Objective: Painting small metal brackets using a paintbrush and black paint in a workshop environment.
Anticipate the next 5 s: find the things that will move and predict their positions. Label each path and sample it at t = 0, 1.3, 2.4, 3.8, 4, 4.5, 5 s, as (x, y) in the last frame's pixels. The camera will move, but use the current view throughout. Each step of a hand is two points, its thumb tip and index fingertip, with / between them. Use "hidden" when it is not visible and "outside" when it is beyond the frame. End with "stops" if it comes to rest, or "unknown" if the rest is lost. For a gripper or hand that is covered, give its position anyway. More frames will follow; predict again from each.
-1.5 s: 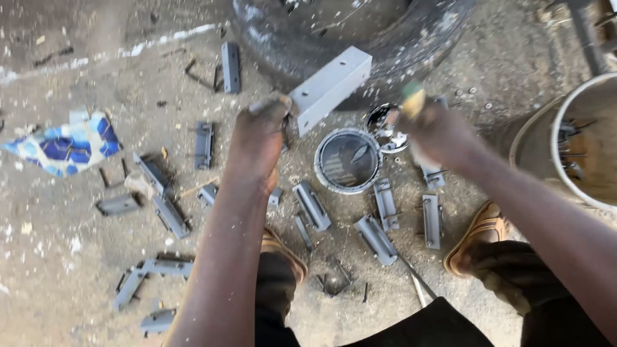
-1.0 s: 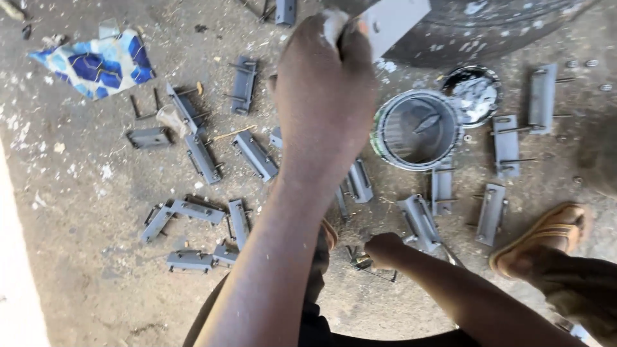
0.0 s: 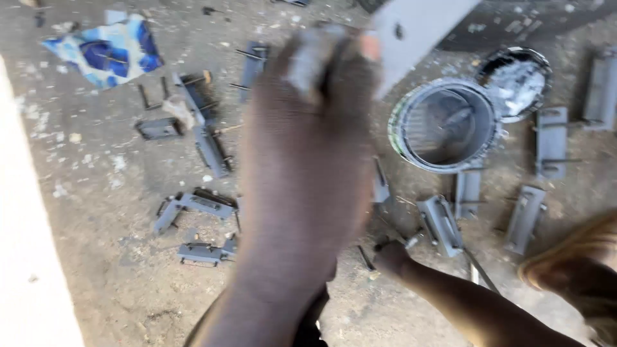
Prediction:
paintbrush with green-tipped yellow handle: (410, 243) outside outside outside outside outside outside
grey angle bracket with two holes: (416, 29) (537, 99) (551, 108) (566, 131) (595, 143) (576, 218) (548, 260)
U-shaped metal strap with two bolts: (386, 229) outside outside outside (605, 136) (597, 212) (567, 267)
left hand: (364, 51)/(376, 101) (482, 64)/(449, 48) (498, 61)/(466, 93) (521, 104)/(497, 121) (552, 126)/(532, 139) (545, 187)/(554, 192) (498, 182)/(508, 178)
right hand: (387, 264)/(385, 266) outside outside outside outside outside/(592, 139) (611, 264)/(531, 184)

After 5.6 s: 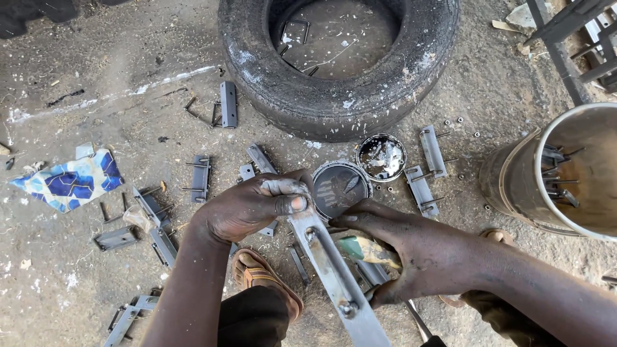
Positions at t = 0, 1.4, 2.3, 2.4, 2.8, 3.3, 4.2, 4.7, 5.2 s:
paintbrush with green-tipped yellow handle: (371, 251) (404, 177) (410, 196) (408, 198) (386, 209) (382, 205) (373, 191) (347, 182) (339, 181)
grey angle bracket with two holes: (335, 278) (373, 166) (352, 180) (352, 182) (344, 187) (352, 180) (269, 184) (232, 180) (237, 178)
U-shaped metal strap with two bolts: (330, 270) (365, 162) (340, 172) (341, 173) (337, 184) (342, 172) (270, 174) (234, 173) (236, 170)
left hand: (304, 202)/(308, 207) (383, 197)/(374, 191) (337, 205)/(346, 226) (342, 193)/(350, 210) (361, 194)/(345, 228) (369, 191)/(341, 199) (268, 196)/(241, 190) (245, 190)/(206, 181) (256, 183)/(211, 179)
right hand: (368, 306)/(326, 224) (361, 191)/(407, 145) (374, 190)/(376, 187) (376, 194)/(385, 193) (364, 210)/(365, 213) (362, 220)/(364, 215) (368, 188)/(378, 192) (343, 186)/(349, 181) (334, 188)/(340, 180)

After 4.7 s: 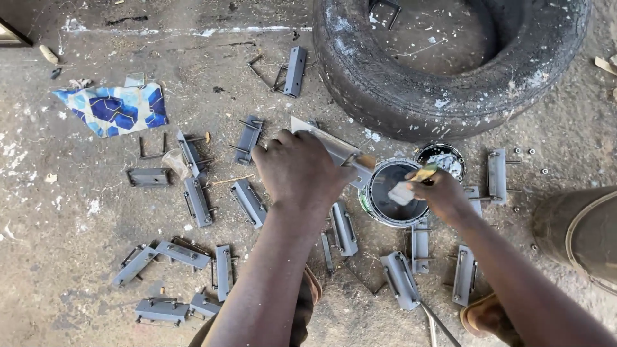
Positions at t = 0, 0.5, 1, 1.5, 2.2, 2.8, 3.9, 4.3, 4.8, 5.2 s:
paintbrush with green-tipped yellow handle: (415, 183) (396, 180) (415, 189) (425, 201) (464, 216) (468, 212) (456, 210) (503, 200) (551, 165) (565, 176)
grey angle bracket with two holes: (333, 149) (338, 148) (353, 157) (363, 156) (377, 173) (383, 169) (393, 170) (392, 168) (404, 148) (423, 134)
U-shaped metal strap with two bolts: (337, 143) (339, 140) (356, 151) (367, 150) hidden hidden (409, 183) (406, 178) (415, 137) (433, 128)
left hand: (349, 163)/(301, 143) (360, 159)/(305, 142) (377, 168)/(321, 152) (382, 169)/(331, 148) (421, 193)/(348, 184) (422, 198)/(353, 181) (440, 199)/(362, 174) (420, 191)/(364, 168) (423, 189)/(370, 142) (436, 180)/(367, 123)
right hand: (412, 187)/(415, 182) (391, 186)/(396, 180) (412, 193)/(416, 195) (419, 204)/(421, 196) (452, 223)/(447, 206) (458, 225)/(451, 205) (451, 219)/(443, 205) (487, 205)/(486, 189) (557, 167)/(559, 166) (585, 172)/(574, 177)

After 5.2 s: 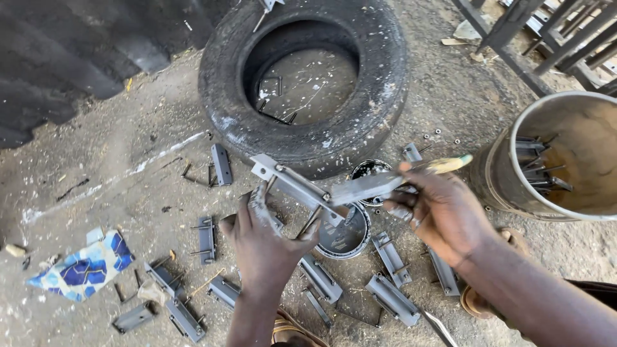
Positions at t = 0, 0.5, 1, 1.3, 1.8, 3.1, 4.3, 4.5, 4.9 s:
paintbrush with green-tipped yellow handle: (397, 178) (386, 203) (387, 203) (390, 203) (407, 209) (414, 202) (531, 113) (534, 114) (445, 198)
grey angle bracket with two holes: (299, 189) (284, 195) (279, 201) (278, 202) (279, 206) (279, 210) (337, 283) (337, 289) (334, 262)
U-shaped metal strap with two bolts: (304, 181) (293, 184) (288, 188) (289, 188) (289, 189) (287, 191) (333, 271) (333, 264) (332, 248)
left hand: (324, 221)/(255, 201) (310, 234)/(248, 193) (306, 235)/(245, 190) (308, 237)/(248, 193) (309, 249)/(242, 193) (309, 250)/(240, 197) (342, 284)/(322, 300) (342, 286)/(326, 316) (341, 256)/(315, 281)
right hand: (407, 170)/(404, 176) (389, 193)/(388, 200) (399, 195)/(388, 192) (400, 194)/(405, 186) (411, 232)/(400, 217) (431, 199)/(411, 193) (522, 109)/(520, 103) (532, 106)/(514, 97) (440, 206)/(433, 201)

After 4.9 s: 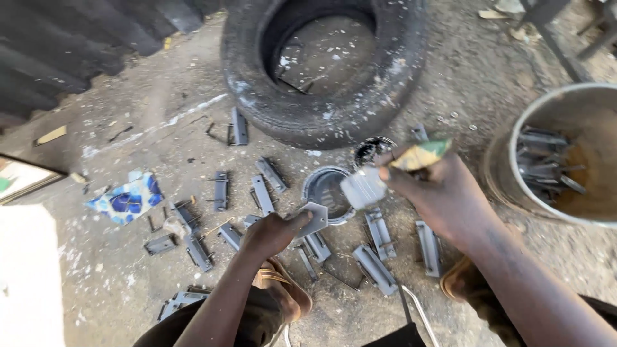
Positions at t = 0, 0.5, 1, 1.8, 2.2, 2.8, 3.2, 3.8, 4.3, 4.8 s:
paintbrush with green-tipped yellow handle: (390, 172) (378, 172) (367, 166) (386, 147) (385, 146) (364, 146) (361, 160) (328, 260) (341, 266) (337, 274)
grey angle bracket with two holes: (308, 220) (302, 189) (312, 185) (265, 181) (263, 178) (317, 282) (324, 302) (215, 211) (211, 193) (222, 228)
U-shaped metal strap with two bolts: (310, 208) (303, 182) (307, 174) (259, 164) (256, 163) (326, 268) (336, 298) (206, 214) (190, 197) (203, 195)
left hand: (312, 214)/(293, 233) (312, 204)/(318, 184) (317, 188)/(287, 194) (269, 173)/(243, 186) (267, 171)/(242, 183) (315, 289)/(309, 274) (316, 319)/(318, 286) (212, 242)/(193, 226) (207, 225)/(197, 187) (228, 250)/(204, 223)
right hand: (383, 177)/(382, 173) (383, 169)/(377, 162) (371, 173)/(364, 166) (377, 148)/(377, 139) (373, 149)/(375, 140) (355, 145)/(359, 139) (348, 163)/(352, 163) (327, 271)/(334, 257) (347, 270)/(343, 263) (346, 281)/(346, 277)

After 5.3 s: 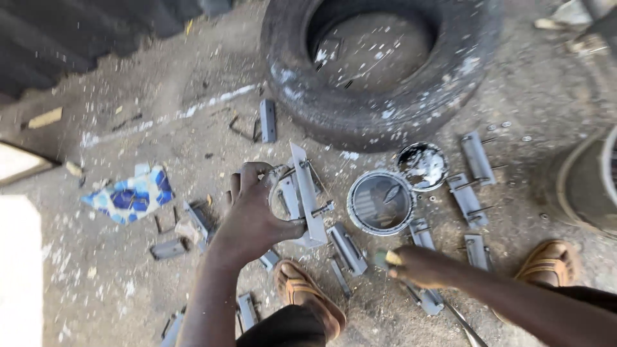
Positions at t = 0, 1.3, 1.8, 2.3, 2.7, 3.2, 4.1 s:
paintbrush with green-tipped yellow handle: (393, 258) (446, 232) (442, 228) (442, 231) (447, 231) (445, 233) (445, 228)
grey angle bracket with two holes: (307, 196) hidden hidden (259, 172) (301, 169) (336, 168) (340, 167)
U-shaped metal strap with two bolts: (280, 196) hidden hidden (240, 142) (282, 135) (323, 137) (326, 141)
right hand: (390, 273)/(394, 278) (428, 175)/(409, 174) (426, 165)/(407, 167) (424, 170)/(409, 176) (430, 171)/(414, 176) (424, 177)/(415, 183) (434, 167)/(411, 179)

